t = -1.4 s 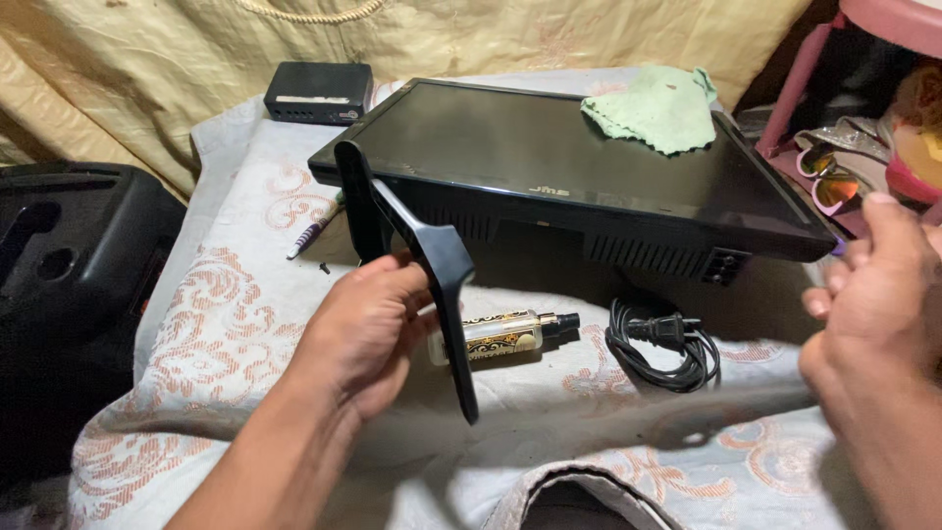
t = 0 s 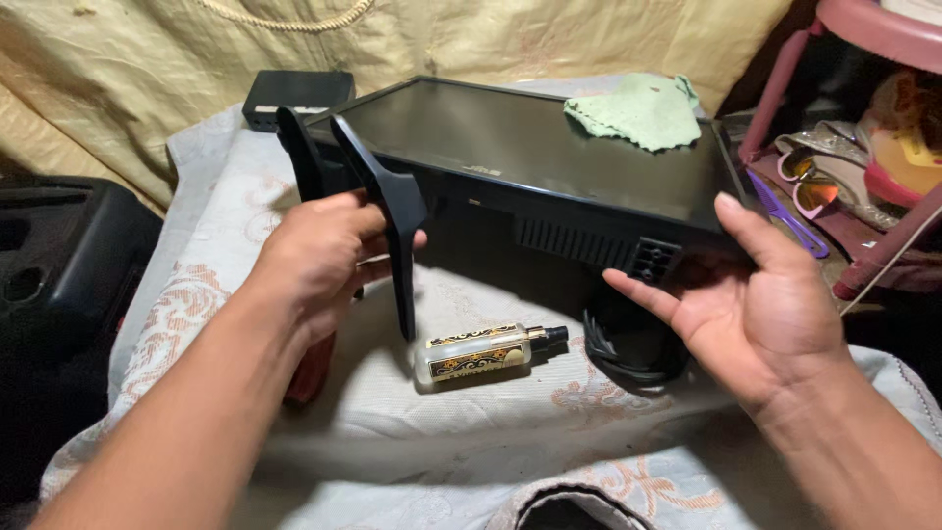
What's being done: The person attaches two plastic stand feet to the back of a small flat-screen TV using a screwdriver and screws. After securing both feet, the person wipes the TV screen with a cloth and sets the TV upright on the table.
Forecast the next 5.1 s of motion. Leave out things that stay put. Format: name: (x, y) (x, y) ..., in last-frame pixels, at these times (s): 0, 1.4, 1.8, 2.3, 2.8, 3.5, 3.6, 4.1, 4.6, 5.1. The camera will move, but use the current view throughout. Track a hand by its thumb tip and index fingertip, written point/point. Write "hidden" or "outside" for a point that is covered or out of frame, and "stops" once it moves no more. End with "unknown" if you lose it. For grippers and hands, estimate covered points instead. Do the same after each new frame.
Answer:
small black flat-screen TV: (530, 159) (506, 117) (510, 112) (515, 110) (520, 111) (518, 111) (518, 111) (515, 111) (523, 115) (522, 115)
black plastic stand foot: (397, 209) (577, 178) (579, 153) (600, 152) (605, 154) (602, 155) (603, 155) (601, 153) (607, 156) (615, 170)
left hand: (391, 212)/(408, 206) (563, 165)/(581, 180) (568, 156)/(579, 189) (581, 152)/(584, 184) (586, 163)/(597, 204) (591, 174)/(583, 269) (591, 175)/(585, 268) (591, 170)/(586, 263) (604, 180)/(579, 269) (582, 174)/(552, 274)
right hand: (724, 200)/(676, 188) (663, 132)/(612, 175) (654, 119)/(602, 140) (622, 174)/(605, 200) (628, 170)/(608, 189) (621, 172)/(605, 205) (622, 175)/(605, 207) (623, 169)/(607, 204) (639, 163)/(607, 189) (649, 157)/(617, 188)

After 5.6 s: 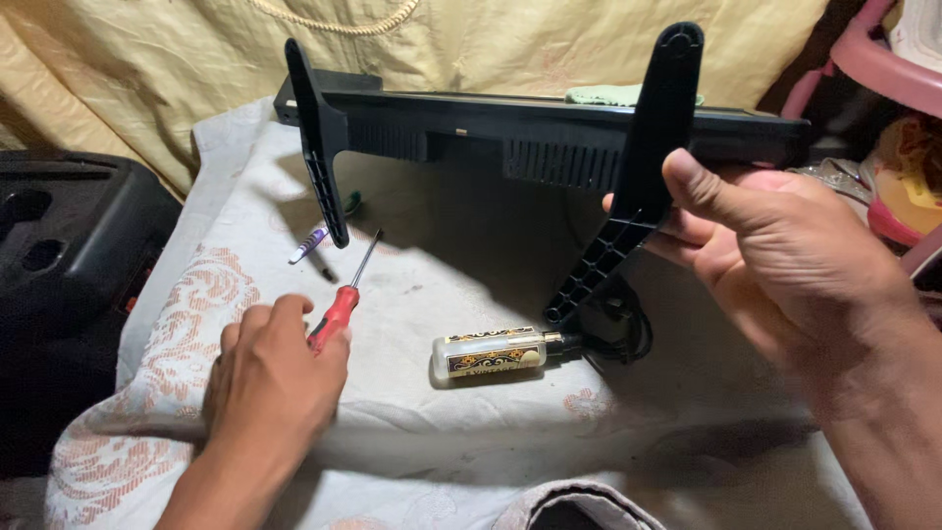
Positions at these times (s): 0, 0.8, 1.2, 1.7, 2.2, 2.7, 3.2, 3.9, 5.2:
red-handled screwdriver: (337, 312) (425, 261) (463, 289) (474, 283) (486, 287) (505, 302) (516, 311) (514, 316) (488, 288)
left hand: (348, 327)/(311, 306) (378, 301)/(431, 276) (469, 315)/(506, 312) (484, 304)/(518, 316) (495, 312)/(485, 350) (510, 330)/(538, 339) (516, 346)/(536, 304) (505, 344)/(524, 300) (515, 313)/(531, 288)
right hand: (681, 151)/(643, 176) (681, 150)/(649, 165) (681, 151)/(649, 178) (682, 149)/(650, 177) (681, 155)/(650, 184) (684, 154)/(654, 182) (688, 147)/(660, 175) (693, 147)/(663, 168) (685, 159)/(646, 188)

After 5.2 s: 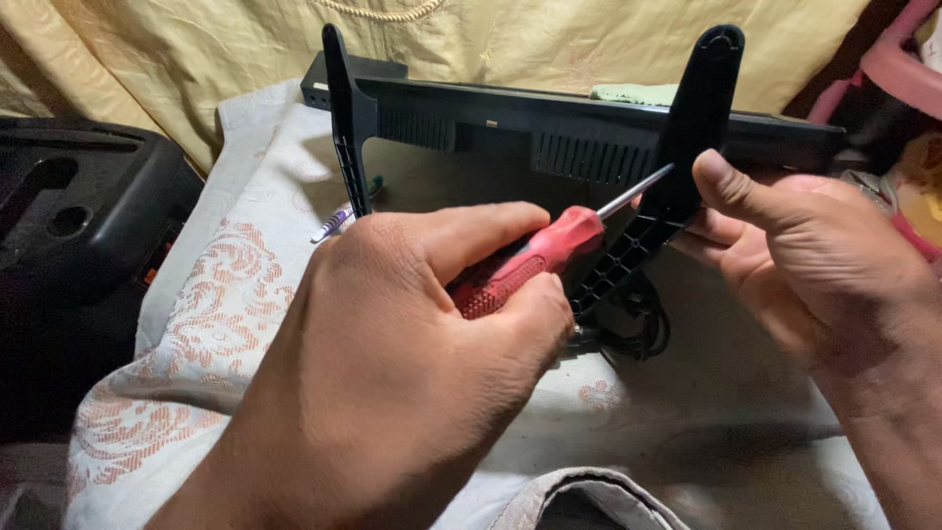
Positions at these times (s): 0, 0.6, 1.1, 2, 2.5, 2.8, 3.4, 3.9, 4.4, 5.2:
black plastic stand foot: (679, 178) (668, 191) (660, 206) (664, 206) stops
red-handled screwdriver: (556, 244) (556, 260) (561, 282) (562, 286) (574, 285) (570, 272) (571, 268) (571, 282) (567, 265) (585, 267)
left hand: (557, 286)/(569, 267) (548, 278)/(528, 321) (540, 274)/(551, 311) (568, 344)/(559, 300) (553, 278)/(591, 333) (581, 312)/(598, 275) (578, 305)/(574, 290) (505, 267)/(543, 326) (566, 288)/(543, 293) (561, 280)/(603, 289)
right hand: (718, 154)/(674, 184) (708, 174)/(677, 208) (691, 190)/(669, 227) (698, 194)/(676, 228) (699, 190)/(670, 219) (703, 188)/(665, 223) (707, 187)/(670, 220) (707, 193)/(672, 222) stops

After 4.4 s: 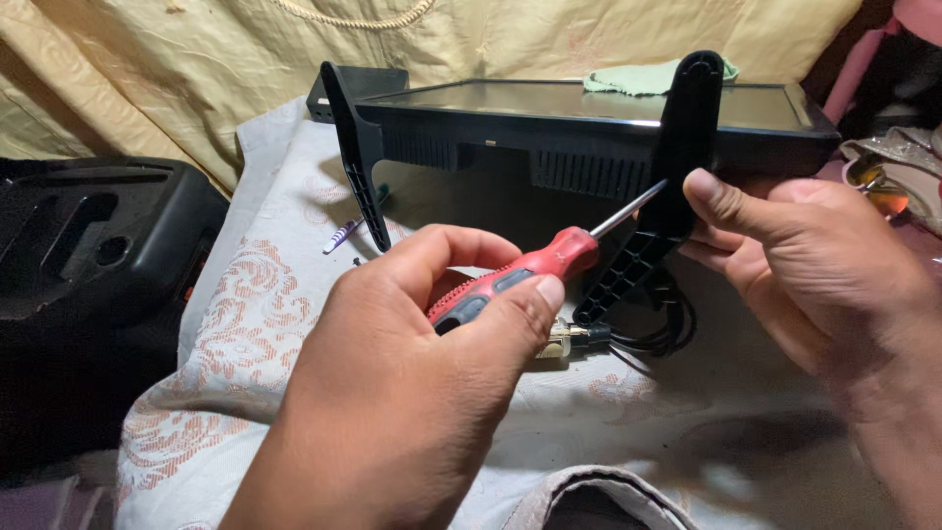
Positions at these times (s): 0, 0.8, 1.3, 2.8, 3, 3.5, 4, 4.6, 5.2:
small black flat-screen TV: (577, 131) (576, 133) (575, 132) (574, 133) (574, 132) (577, 130) (584, 128) (593, 111) (593, 112)
black plastic stand foot: (673, 187) (671, 189) (672, 188) (670, 197) (669, 196) (674, 189) (678, 181) (690, 152) (690, 150)
red-handled screwdriver: (551, 262) (563, 264) (560, 284) (572, 269) (558, 261) (551, 237) (537, 195) (527, 160) (532, 168)
left hand: (548, 286)/(531, 291) (537, 280)/(586, 285) (514, 264)/(573, 336) (572, 285)/(573, 360) (571, 287)/(598, 288) (564, 239)/(540, 245) (523, 190)/(532, 213) (508, 173)/(530, 162) (493, 230)/(516, 124)
right hand: (709, 172)/(676, 207) (709, 172)/(673, 207) (709, 172)/(675, 203) (701, 184)/(672, 211) (699, 186)/(676, 215) (707, 173)/(687, 206) (714, 163)/(690, 202) (730, 123)/(683, 156) (726, 122)/(688, 155)

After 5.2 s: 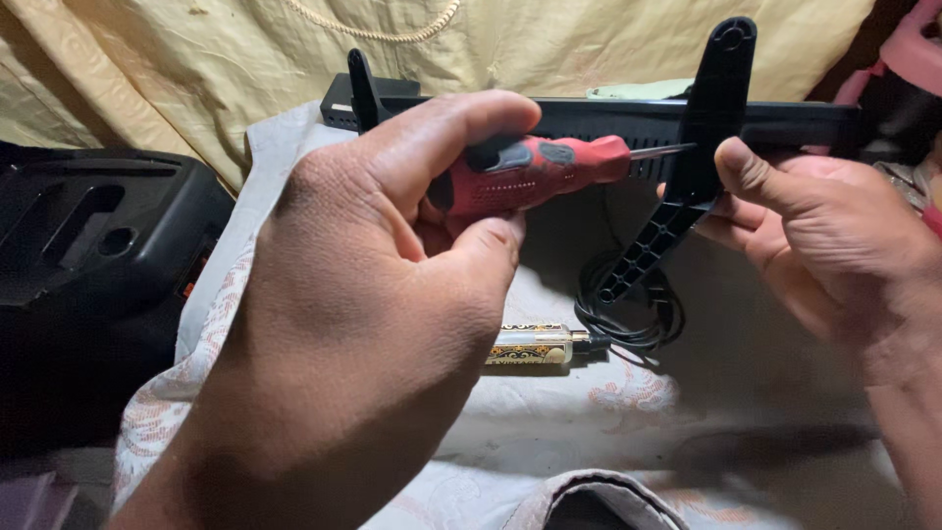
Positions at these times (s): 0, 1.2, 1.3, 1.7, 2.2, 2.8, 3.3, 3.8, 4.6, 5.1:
left hand: (521, 221)/(545, 124) (518, 169)/(533, 85) (519, 147)/(538, 104) (520, 182)/(540, 158) (506, 137)/(566, 126) (509, 177)/(561, 149) (512, 167)/(522, 100) (505, 178)/(527, 112) (489, 198)/(492, 133) (489, 150)/(573, 162)
right hand: (734, 138)/(696, 169) (732, 143)/(691, 180) (730, 145)/(687, 178) (728, 148)/(690, 178) (728, 149)/(691, 180) (730, 154)/(695, 180) stops

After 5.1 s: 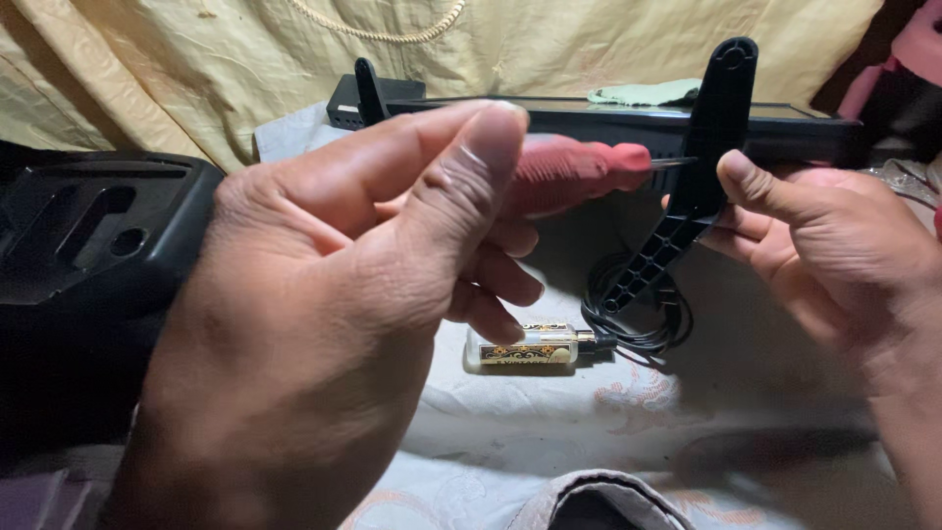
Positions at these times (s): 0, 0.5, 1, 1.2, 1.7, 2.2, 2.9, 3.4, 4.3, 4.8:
black plastic stand foot: (702, 177) (702, 178) (704, 178) (705, 177) (704, 177) (704, 178) (713, 194) (710, 201) stops
red-handled screwdriver: (571, 171) (566, 178) (578, 186) (574, 185) (572, 182) (579, 192) (617, 231) (628, 242) (638, 267) (640, 249)
left hand: (496, 150)/(579, 161) (496, 183)/(538, 175) (517, 169)/(581, 163) (527, 197)/(534, 187) (523, 170)/(596, 178) (535, 197)/(550, 210) (563, 196)/(636, 250) (634, 249)/(627, 264) (671, 286)/(666, 317) (678, 243)/(662, 329)
right hand: (737, 155)/(699, 173) (736, 158)/(704, 181) (742, 156)/(704, 173) (743, 155)/(703, 178) (742, 155)/(703, 176) (739, 155)/(703, 180) (747, 170)/(708, 191) (743, 180)/(712, 208) (743, 185)/(711, 209) (741, 190)/(710, 215)

